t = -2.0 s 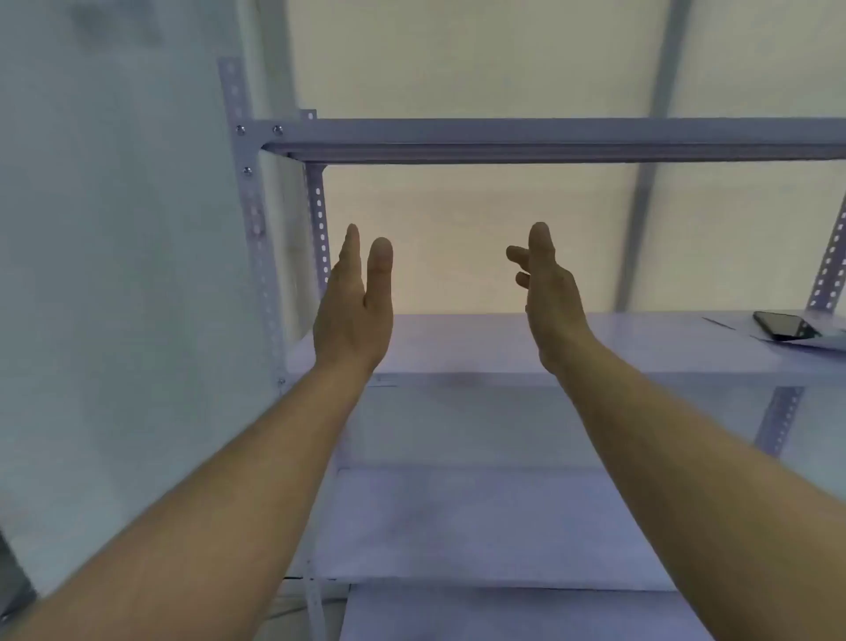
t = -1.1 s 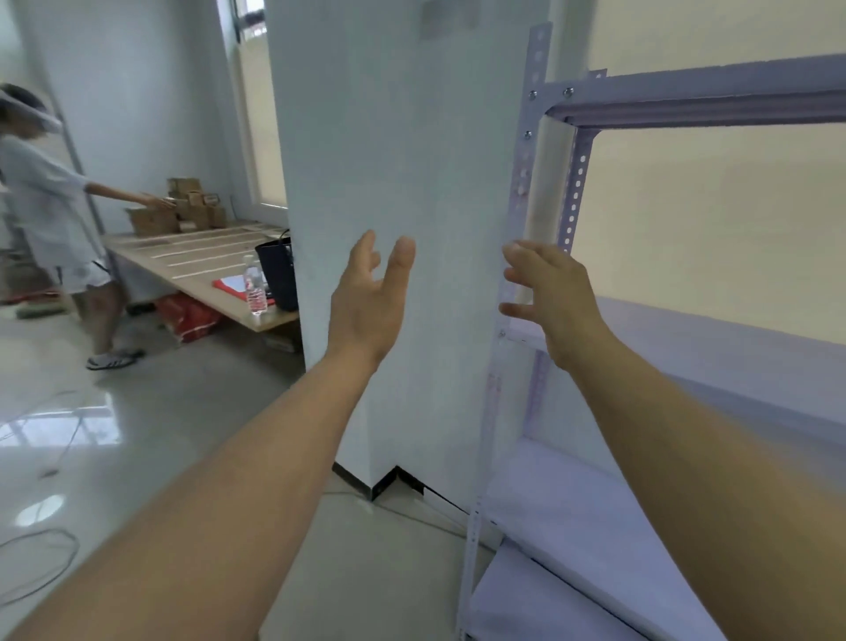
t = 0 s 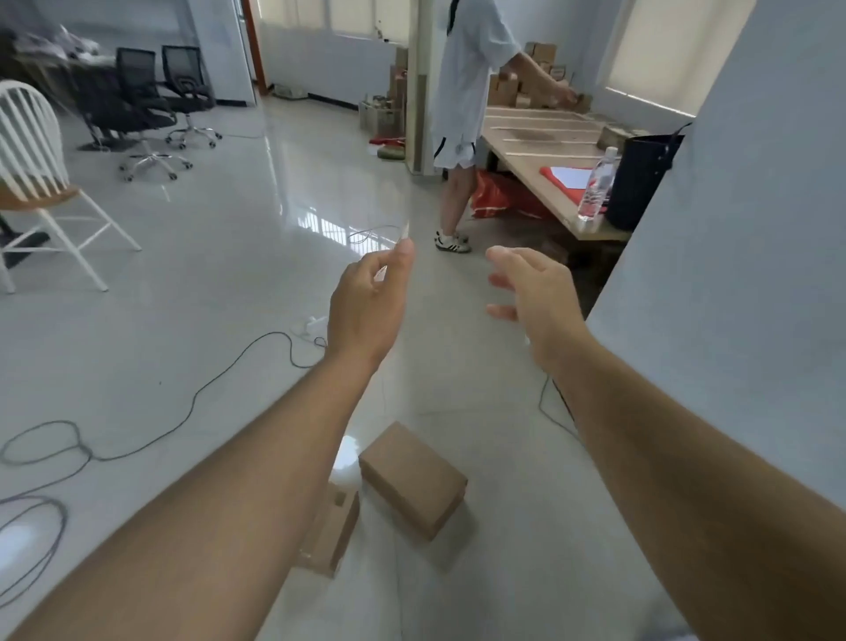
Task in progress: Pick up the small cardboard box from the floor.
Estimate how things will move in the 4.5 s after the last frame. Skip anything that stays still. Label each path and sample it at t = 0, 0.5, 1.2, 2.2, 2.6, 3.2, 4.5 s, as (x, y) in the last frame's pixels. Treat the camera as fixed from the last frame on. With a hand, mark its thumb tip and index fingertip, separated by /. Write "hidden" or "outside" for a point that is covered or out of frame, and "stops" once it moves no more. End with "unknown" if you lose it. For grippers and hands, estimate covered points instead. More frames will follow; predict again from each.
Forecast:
left hand: (407, 239)/(412, 260) (319, 290)/(328, 307) (282, 357)/(265, 366) (266, 500)/(259, 519) (275, 524)/(274, 550) (284, 548)/(266, 549) (292, 550)/(296, 554)
right hand: (493, 248)/(482, 250) (387, 286)/(380, 295) (340, 333)/(333, 348) (301, 466)/(302, 478) (308, 480)/(325, 470) (341, 493)/(336, 491) (337, 500)/(336, 520)

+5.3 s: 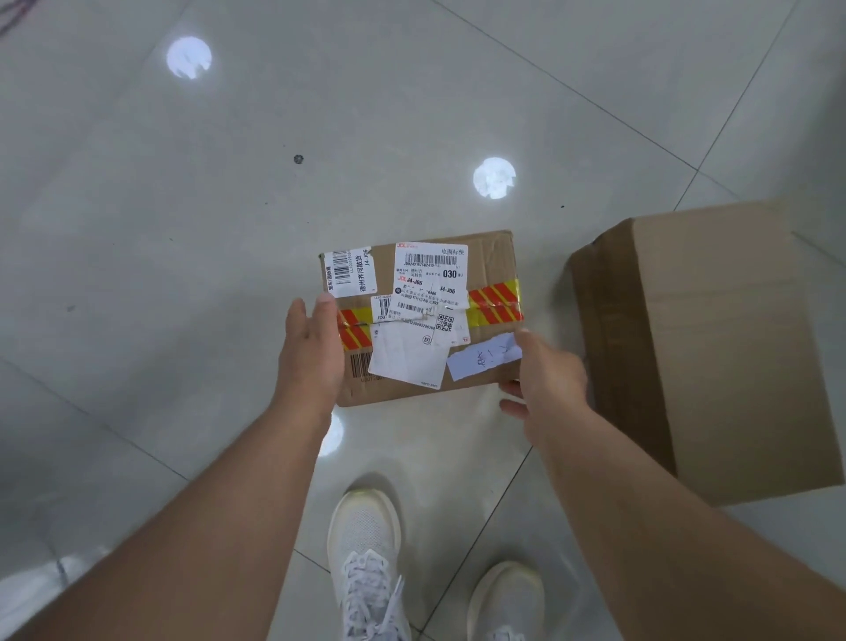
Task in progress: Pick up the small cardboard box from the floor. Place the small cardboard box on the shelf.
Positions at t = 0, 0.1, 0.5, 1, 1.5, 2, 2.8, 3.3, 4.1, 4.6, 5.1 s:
small cardboard box with red and yellow tape: (420, 317) (423, 311) (439, 315) (444, 319) (437, 301) (499, 268) hidden hidden hidden hidden hidden
left hand: (330, 286)/(318, 301) (323, 285)/(307, 309) (362, 303)/(390, 339) (321, 293)/(317, 307) (396, 349)/(368, 317) (407, 340)/(383, 265) unknown
right hand: (516, 325)/(517, 349) (521, 307)/(548, 329) (522, 287)/(520, 288) (558, 316)/(521, 338) (500, 326)/(512, 316) (650, 345)/(651, 295) unknown

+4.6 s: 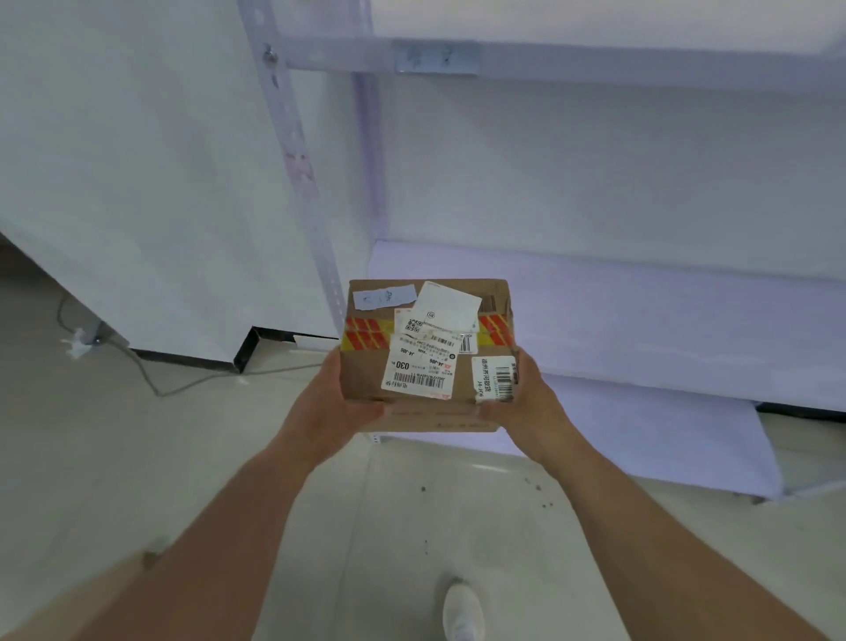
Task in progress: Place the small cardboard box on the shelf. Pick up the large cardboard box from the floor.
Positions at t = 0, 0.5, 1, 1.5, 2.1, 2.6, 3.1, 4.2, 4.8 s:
small cardboard box with red and yellow tape: (430, 354) (462, 317) (467, 306) (468, 286) (469, 284) (476, 280) (476, 280) hidden hidden
left hand: (386, 405)/(364, 347) (430, 341)/(415, 298) (433, 317)/(413, 282) (437, 292)/(418, 259) (443, 296)/(402, 238) (369, 338)/(360, 328) (85, 510)/(77, 498) outside outside
right hand: (474, 412)/(491, 351) (499, 351)/(515, 304) (502, 327)/(520, 287) (502, 300)/(521, 264) (502, 303)/(536, 266) (443, 324)/(449, 326) (143, 450)/(170, 468) outside (43, 615)/(78, 605)

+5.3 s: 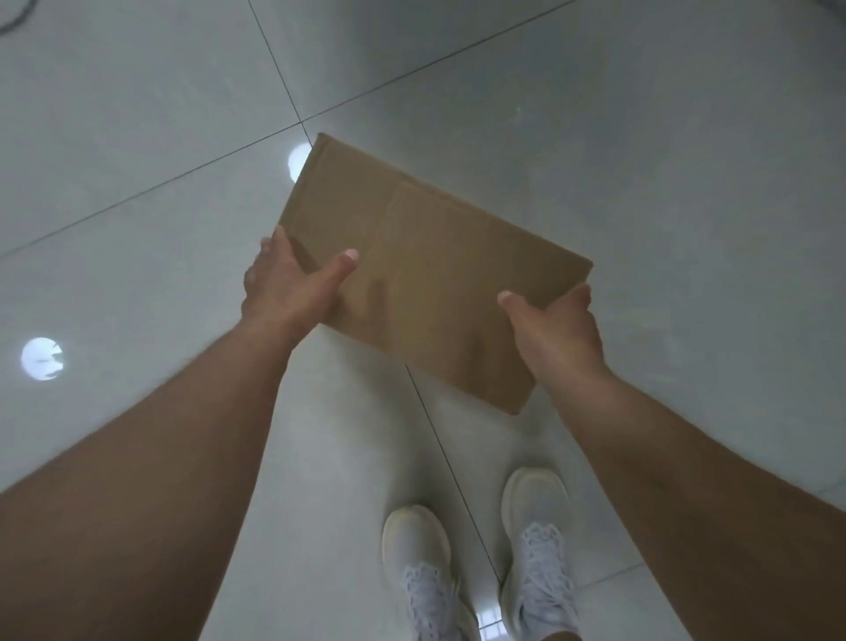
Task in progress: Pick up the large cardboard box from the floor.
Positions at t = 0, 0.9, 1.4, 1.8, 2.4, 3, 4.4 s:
large plain cardboard box with white label: (430, 272) (436, 287) (438, 321) (432, 307) (443, 304) (467, 253) hidden
left hand: (361, 242)/(297, 223) (258, 299)/(247, 277) (295, 319)/(290, 309) (254, 305)/(255, 342) (298, 379)/(297, 323) (308, 326)/(292, 274) unknown
right hand: (506, 289)/(583, 282) (620, 271)/(611, 245) (571, 296)/(587, 279) (572, 255)/(589, 287) (604, 314)/(597, 307) (699, 261)/(671, 257) unknown

